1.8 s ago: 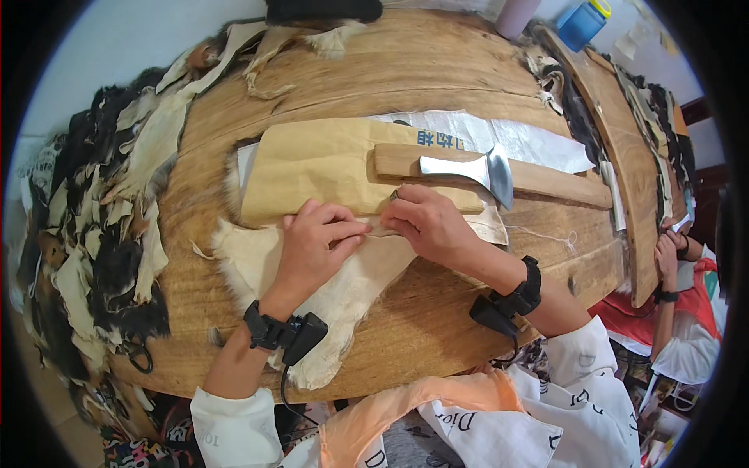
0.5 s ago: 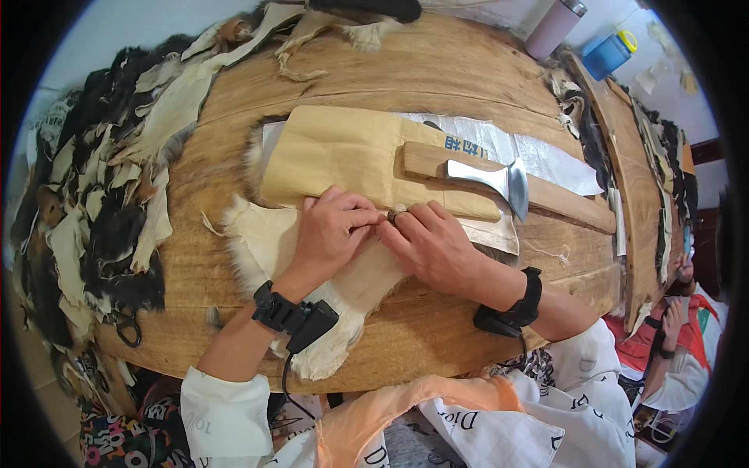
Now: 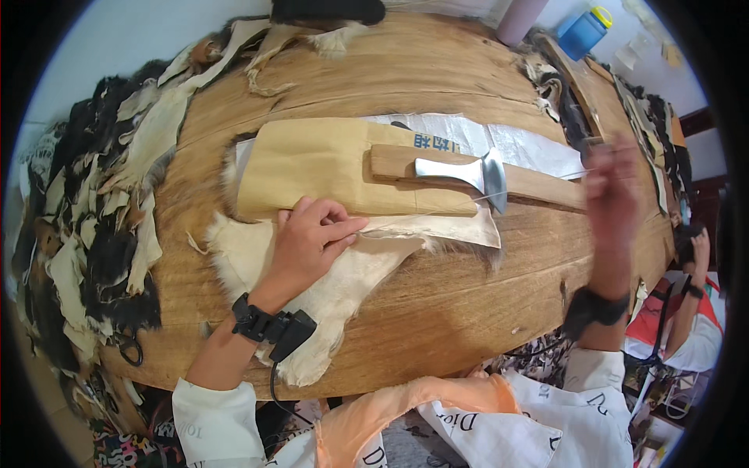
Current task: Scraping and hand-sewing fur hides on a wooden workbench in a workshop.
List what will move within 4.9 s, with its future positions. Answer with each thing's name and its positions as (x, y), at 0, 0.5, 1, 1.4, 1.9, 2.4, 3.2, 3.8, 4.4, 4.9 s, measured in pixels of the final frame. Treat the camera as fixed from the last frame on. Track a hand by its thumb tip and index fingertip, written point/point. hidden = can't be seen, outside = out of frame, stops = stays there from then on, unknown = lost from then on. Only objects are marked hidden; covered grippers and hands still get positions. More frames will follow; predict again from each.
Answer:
needle with white thread: (573, 175) (400, 226) (387, 200) (417, 181) (398, 218) (405, 326) (378, 244) (382, 331) (396, 341) (405, 262)
right hand: (619, 165)/(610, 141) (435, 232)/(424, 223) (401, 191)/(403, 187) (447, 198)/(443, 195) (412, 231)/(414, 229) (445, 336)/(432, 331) (401, 264)/(396, 259) (422, 349)/(416, 351) (433, 350)/(428, 349) (433, 280)/(430, 278)

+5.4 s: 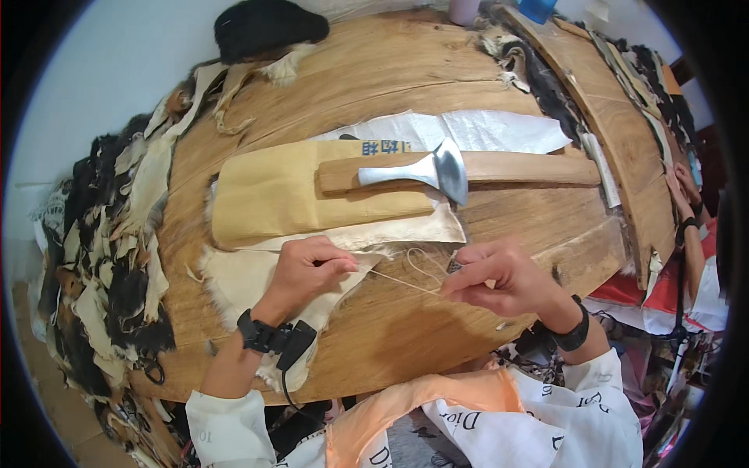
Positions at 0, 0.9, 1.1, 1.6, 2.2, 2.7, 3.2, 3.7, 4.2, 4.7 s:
needle with white thread: (431, 291) (436, 273) (436, 273) (436, 273) (276, 241) (280, 241) (272, 236) (280, 232) (278, 239) (286, 227)
yellow and white woven sheet: (308, 185) (314, 178) (325, 176) (321, 169) stops
silver crescent knife: (426, 172) (409, 166) (412, 169) (418, 162) (437, 165) stops
long wooden slat: (477, 167) (485, 164) (489, 165) (488, 169) (462, 171) stops
large cream fur hide: (322, 287) (289, 281) (289, 281) (289, 281) (283, 286) (280, 281) (279, 279) (285, 275) (278, 285) (277, 287)
left hand: (350, 265)/(351, 263) (229, 208)/(229, 207) (247, 190)/(243, 190) (247, 164)/(242, 161) (259, 252)/(258, 236) (261, 248)/(258, 240) (260, 243)/(262, 234) (264, 244)/(264, 237) (261, 242)/(262, 237) (262, 239)/(263, 230)
right hand: (461, 296)/(449, 293) (413, 185)/(414, 158) (422, 185)/(416, 155) (424, 176)/(422, 148) (276, 250)/(274, 236) (276, 252)/(276, 238) (271, 239)/(269, 229) (282, 228)/(281, 226) (280, 244)/(269, 215) (273, 248)/(256, 228)

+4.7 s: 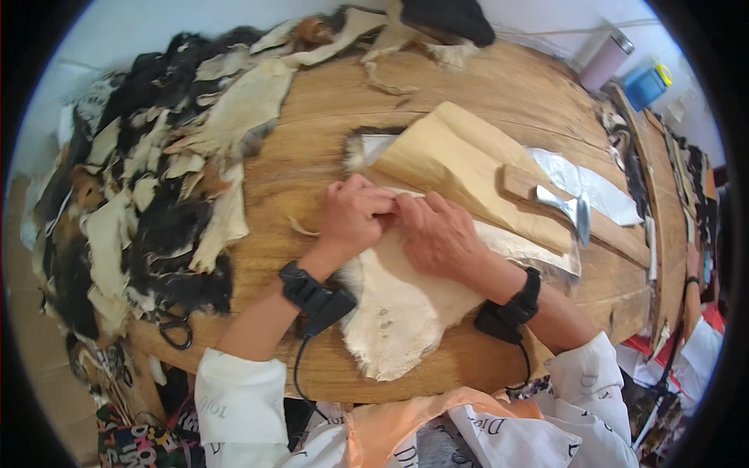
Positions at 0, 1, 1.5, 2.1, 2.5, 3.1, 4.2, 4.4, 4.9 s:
needle with white thread: (440, 217) (527, 198) (434, 218) (435, 291) (404, 332) hidden (412, 245) (429, 255) (408, 333)
large cream fur hide: (407, 275) (417, 264) (419, 265) (419, 266) (421, 264) (425, 275) (414, 267) stops
left hand: (393, 218)/(400, 209) (393, 223)/(394, 217) (391, 227)/(399, 218) (389, 226)/(401, 216) (385, 224)/(397, 215) (407, 221)/(409, 210) (393, 228)/(393, 216) (397, 217)/(392, 216) (389, 203)/(383, 201)
right hand: (412, 232)/(404, 205) (577, 161)/(562, 160) (470, 210)/(458, 205) (464, 297)/(464, 291) (456, 347)/(448, 341) (424, 261)/(424, 263) (440, 268)/(434, 262) (461, 270)/(462, 271) (457, 356)/(451, 348)

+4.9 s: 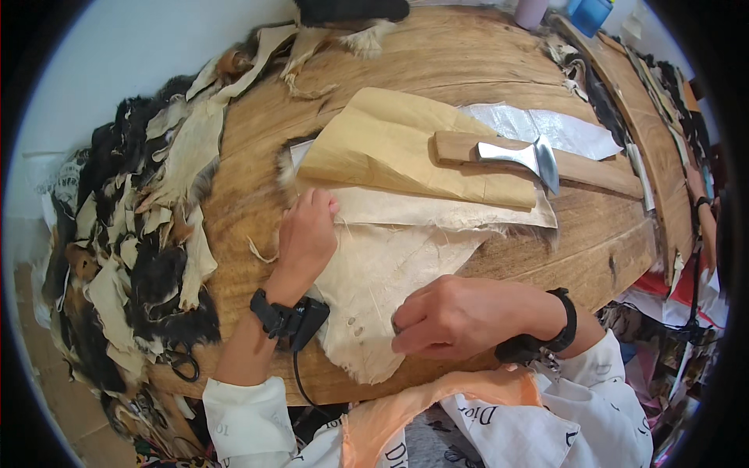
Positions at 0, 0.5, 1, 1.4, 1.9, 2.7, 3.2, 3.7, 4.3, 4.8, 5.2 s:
needle with white thread: (380, 328) (350, 249) (372, 240) (437, 302) hidden hidden hidden hidden hidden hidden hidden
yellow and white woven sheet: (408, 145) (408, 145) (408, 145) (408, 145) (408, 145) (408, 145) (408, 145) (398, 154) (423, 261) (380, 291) (380, 291)
silver crescent knife: (527, 158) (527, 158) (527, 158) (527, 158) (527, 158) (527, 158) (527, 158) (505, 157) (532, 187) (501, 218) (419, 261)
long wooden slat: (561, 166) (561, 166) (561, 166) (561, 166) (561, 166) (561, 166) (561, 166) (568, 171) (550, 189) (530, 207) (518, 208)
large cream fur hide: (378, 260) (373, 271) (376, 263) (375, 261) (381, 266) (395, 256) (395, 256) (395, 256) (395, 256) (395, 256) (371, 337)
left hand: (333, 205)/(328, 205) (337, 226)/(334, 211) (337, 216)/(334, 218) (332, 211)/(330, 211) (354, 239)/(352, 239) (406, 275)/(397, 224) (376, 157)/(371, 140) (334, 117)/(322, 106) (341, 326)/(351, 308) (340, 351)/(341, 327) (369, 370)/(364, 360)
right hand: (421, 344)/(409, 338) (375, 267)/(370, 266) (396, 258)/(394, 257) (464, 304)/(452, 304) (470, 286)/(456, 288) (633, 172)/(630, 171) (618, 151)/(618, 150) (504, 173)/(489, 144) (535, 198)/(514, 178) (514, 219)/(488, 204) (397, 264)/(385, 276)

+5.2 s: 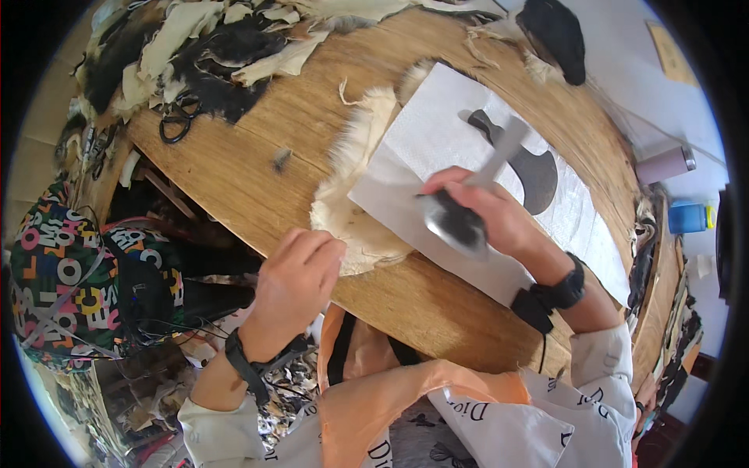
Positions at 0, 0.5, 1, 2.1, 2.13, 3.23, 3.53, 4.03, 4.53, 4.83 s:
silver crescent knife: (470, 199) (428, 218) (428, 220) (364, 193) (362, 192) (392, 189) (383, 194) (370, 206) (373, 204) (445, 224)
large cream fur hide: (357, 234) (344, 225) (340, 229) (354, 148) (354, 148) (368, 142) (370, 140) (373, 136) stops
broad cream hide offcut: hidden hidden hidden (337, 256) (331, 254) (278, 98) stops
small fur offcut: hidden hidden hidden hidden hidden hidden hidden hidden (341, 156) (315, 201)
left hand: (331, 257)/(338, 242) (387, 273)/(389, 259) (377, 282)/(386, 261) (333, 244)/(334, 240) (324, 241)/(325, 237) (320, 201)/(338, 193) (331, 197)/(340, 196) (330, 184)/(343, 194) (342, 143)/(342, 155) (333, 170)/(332, 170)
right hand: (450, 188)/(426, 193) (401, 229)/(389, 225) (398, 235)/(387, 227) (349, 220)/(344, 218) (346, 216)/(340, 214) (381, 174)/(379, 168) (371, 178)/(375, 173) (354, 189)/(362, 186) (363, 183)/(369, 179) (433, 197)/(428, 189)

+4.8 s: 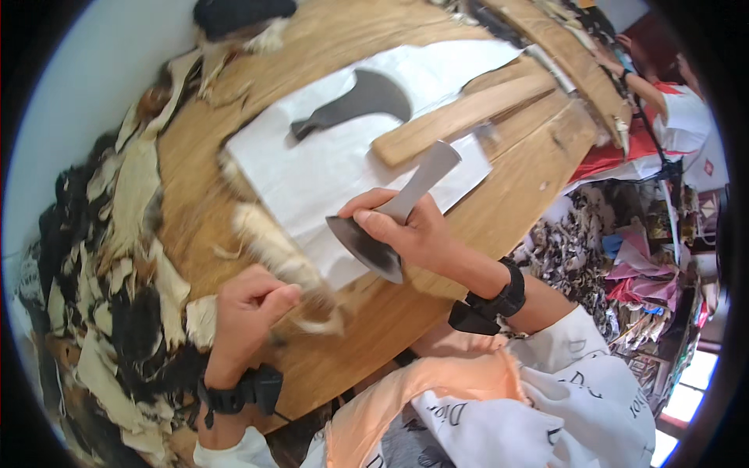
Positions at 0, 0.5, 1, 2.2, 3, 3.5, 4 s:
silver crescent knife: (392, 216) (469, 128) (518, 107) (303, 188) (292, 186) (326, 239) (328, 239)
long wooden slat: (468, 113) (503, 101) (485, 106) (472, 114) stops
large cream fur hide: (275, 252) (275, 252) (275, 252) (298, 257) (301, 249) (298, 265) (298, 265)
narrow cream fur strip: hidden hidden hidden hidden (275, 227) (261, 254) (283, 335)
left hand: (299, 300)/(298, 300) (381, 194)/(370, 146) (369, 208)/(359, 162) (254, 216)/(249, 212) (261, 211)/(261, 208) (242, 255)/(236, 252) (264, 341)/(257, 336)
right hand: (360, 216)/(350, 216) (461, 122)/(456, 122) (513, 98)/(508, 96) (284, 186)/(276, 193) (276, 195)/(276, 194) (308, 244)/(304, 239) (319, 243)/(305, 240)

